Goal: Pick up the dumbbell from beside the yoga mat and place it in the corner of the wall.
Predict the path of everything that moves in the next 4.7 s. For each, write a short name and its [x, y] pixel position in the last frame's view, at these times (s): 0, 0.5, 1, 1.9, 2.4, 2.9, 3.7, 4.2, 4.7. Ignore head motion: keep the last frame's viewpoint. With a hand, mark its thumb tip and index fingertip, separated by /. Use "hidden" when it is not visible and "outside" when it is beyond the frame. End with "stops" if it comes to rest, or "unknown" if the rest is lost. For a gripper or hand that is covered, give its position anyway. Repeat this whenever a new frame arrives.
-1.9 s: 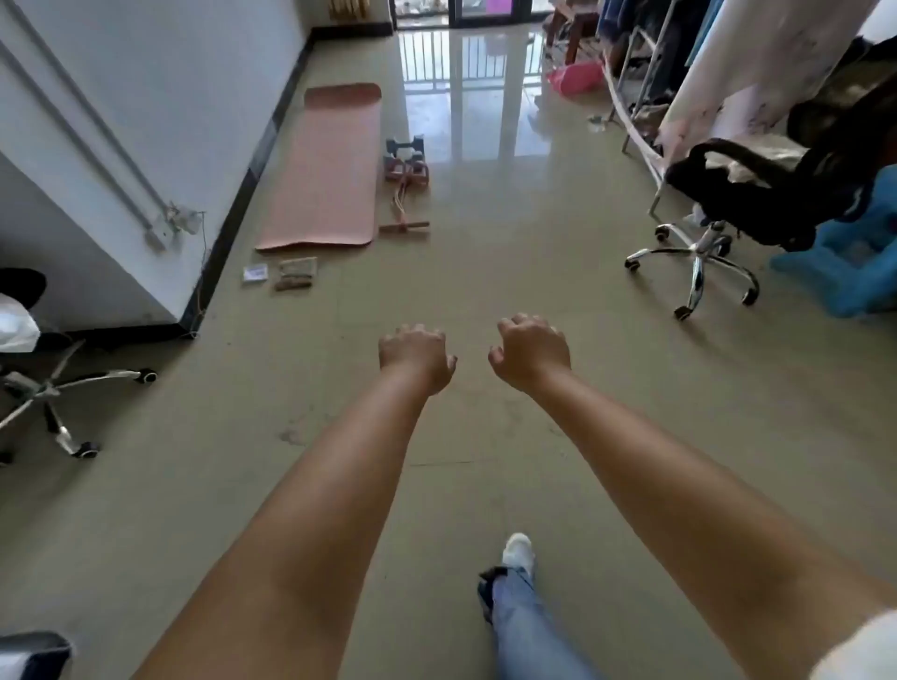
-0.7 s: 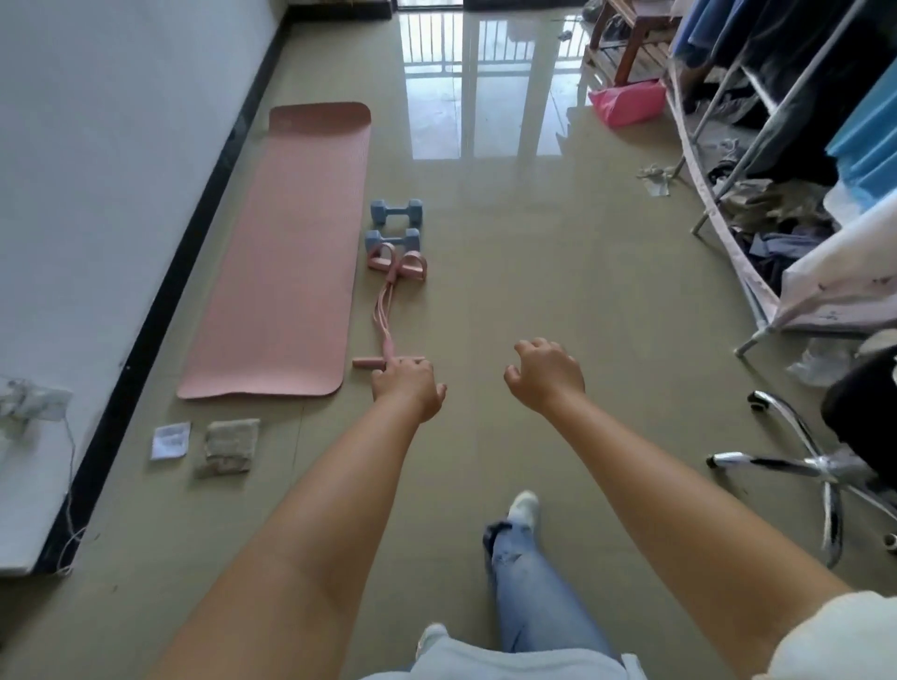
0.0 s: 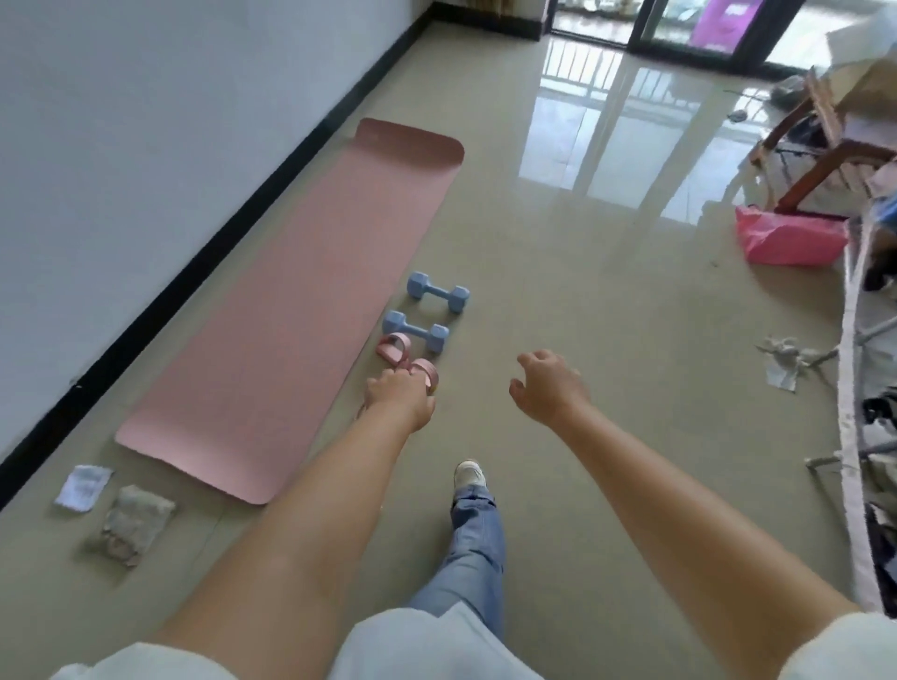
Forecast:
blue dumbbell: [416, 331] [416, 331] [416, 331] [411, 336] [421, 334] [469, 302] [554, 136] [586, 67] outside
blue dumbbell: [437, 292] [437, 292] [437, 292] [435, 293] [443, 298] [509, 270] [617, 141] [650, 65] outside
left hand: [432, 393]/[413, 380] [432, 209]/[416, 218] [443, 218]/[430, 232] [411, 332]/[401, 338] [420, 330]/[411, 334] [468, 296]/[457, 299] [554, 127]/[543, 128] [590, 57]/[576, 59] outside
right hand: [515, 377]/[523, 360] [500, 179]/[498, 177] [475, 176]/[471, 180] [431, 298]/[432, 292] [444, 298]/[440, 295] [509, 271]/[505, 265] [615, 136]/[613, 139] [650, 63]/[648, 60] outside

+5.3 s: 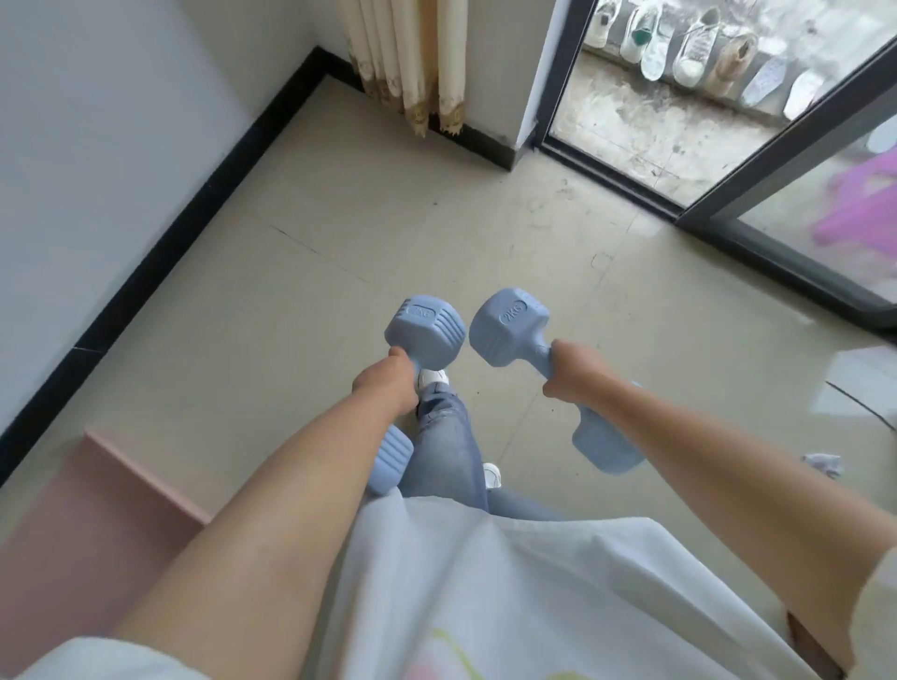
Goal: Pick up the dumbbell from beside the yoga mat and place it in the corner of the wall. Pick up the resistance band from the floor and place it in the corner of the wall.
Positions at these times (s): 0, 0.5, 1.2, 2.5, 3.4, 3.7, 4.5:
blue dumbbell: [404, 390] [424, 102] [437, 176] [447, 186] [462, 178] [462, 171] [388, 93]
blue dumbbell: [556, 376] [536, 141] [483, 179] [472, 161] [472, 155] [470, 155] [401, 77]
left hand: [398, 391]/[387, 361] [410, 168]/[398, 158] [435, 206]/[426, 203] [445, 200]/[431, 202] [461, 189]/[451, 194] [456, 184]/[453, 192] [301, 160]/[292, 158]
right hand: [557, 387]/[561, 376] [539, 165]/[541, 150] [484, 187]/[483, 184] [471, 163]/[472, 156] [492, 169]/[493, 176] [490, 182]/[486, 175] [334, 127]/[321, 123]

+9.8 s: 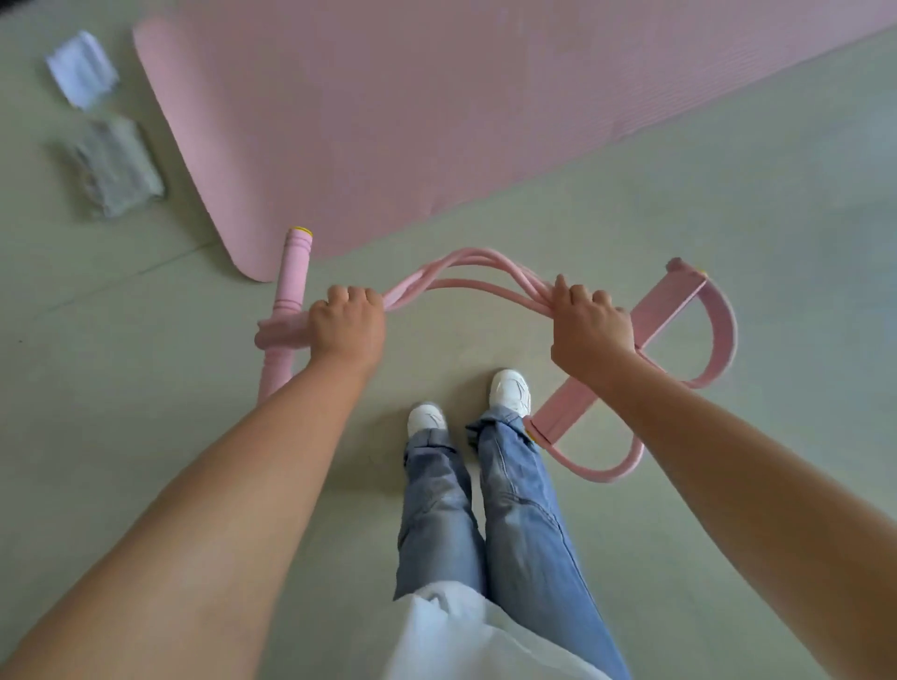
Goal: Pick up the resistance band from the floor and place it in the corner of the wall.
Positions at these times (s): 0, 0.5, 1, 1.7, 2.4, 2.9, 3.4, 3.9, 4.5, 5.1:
pink pedal resistance band: [476, 273] outside outside hidden hidden hidden outside outside outside outside
left hand: [355, 324]/[358, 313] outside/[885, 123] unknown
right hand: [563, 329]/[563, 275] outside outside unknown

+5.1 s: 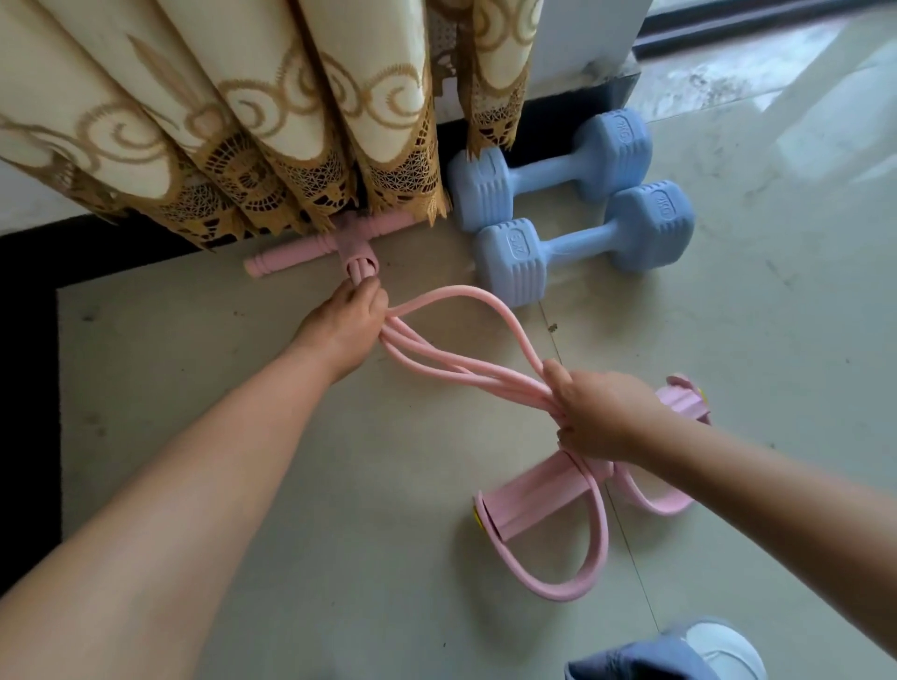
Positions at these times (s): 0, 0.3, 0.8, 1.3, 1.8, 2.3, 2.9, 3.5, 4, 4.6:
pink pedal resistance band: [469, 358] [473, 364] [467, 361] [402, 290] [386, 291] [391, 297] [408, 297] [412, 298] [421, 327] [421, 327]
left hand: [367, 312]/[373, 289] [379, 308]/[387, 274] [347, 345]/[368, 297] [274, 287]/[289, 267] [340, 367]/[329, 368] [341, 414]/[350, 408] [346, 405]/[356, 389] [363, 376]/[364, 345] [352, 200]/[357, 176] unknown
right hand: [561, 420]/[547, 380] [542, 428]/[531, 391] [521, 427]/[540, 408] [400, 295]/[428, 281] [406, 265]/[428, 261] [417, 277]/[438, 273] [448, 322]/[444, 298] [466, 330]/[454, 317] [550, 227]/[533, 211] unknown

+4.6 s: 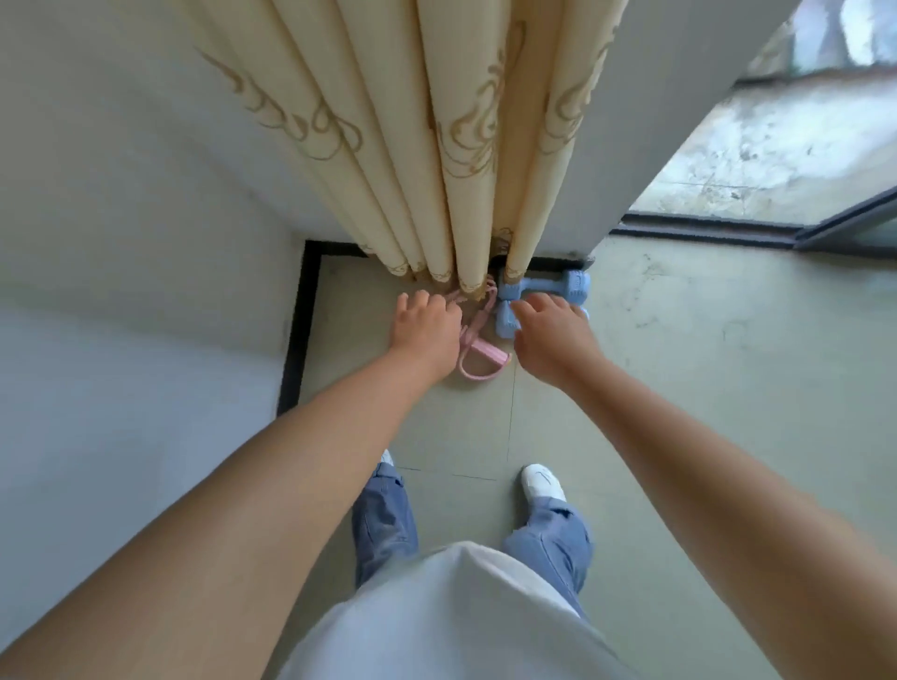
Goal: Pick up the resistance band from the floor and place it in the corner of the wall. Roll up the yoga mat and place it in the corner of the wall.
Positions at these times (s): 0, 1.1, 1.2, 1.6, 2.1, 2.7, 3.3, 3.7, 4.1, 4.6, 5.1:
left hand: [450, 325]/[445, 306] outside outside outside outside outside outside outside outside outside outside
right hand: [519, 330]/[513, 302] outside outside outside outside outside outside outside outside outside outside

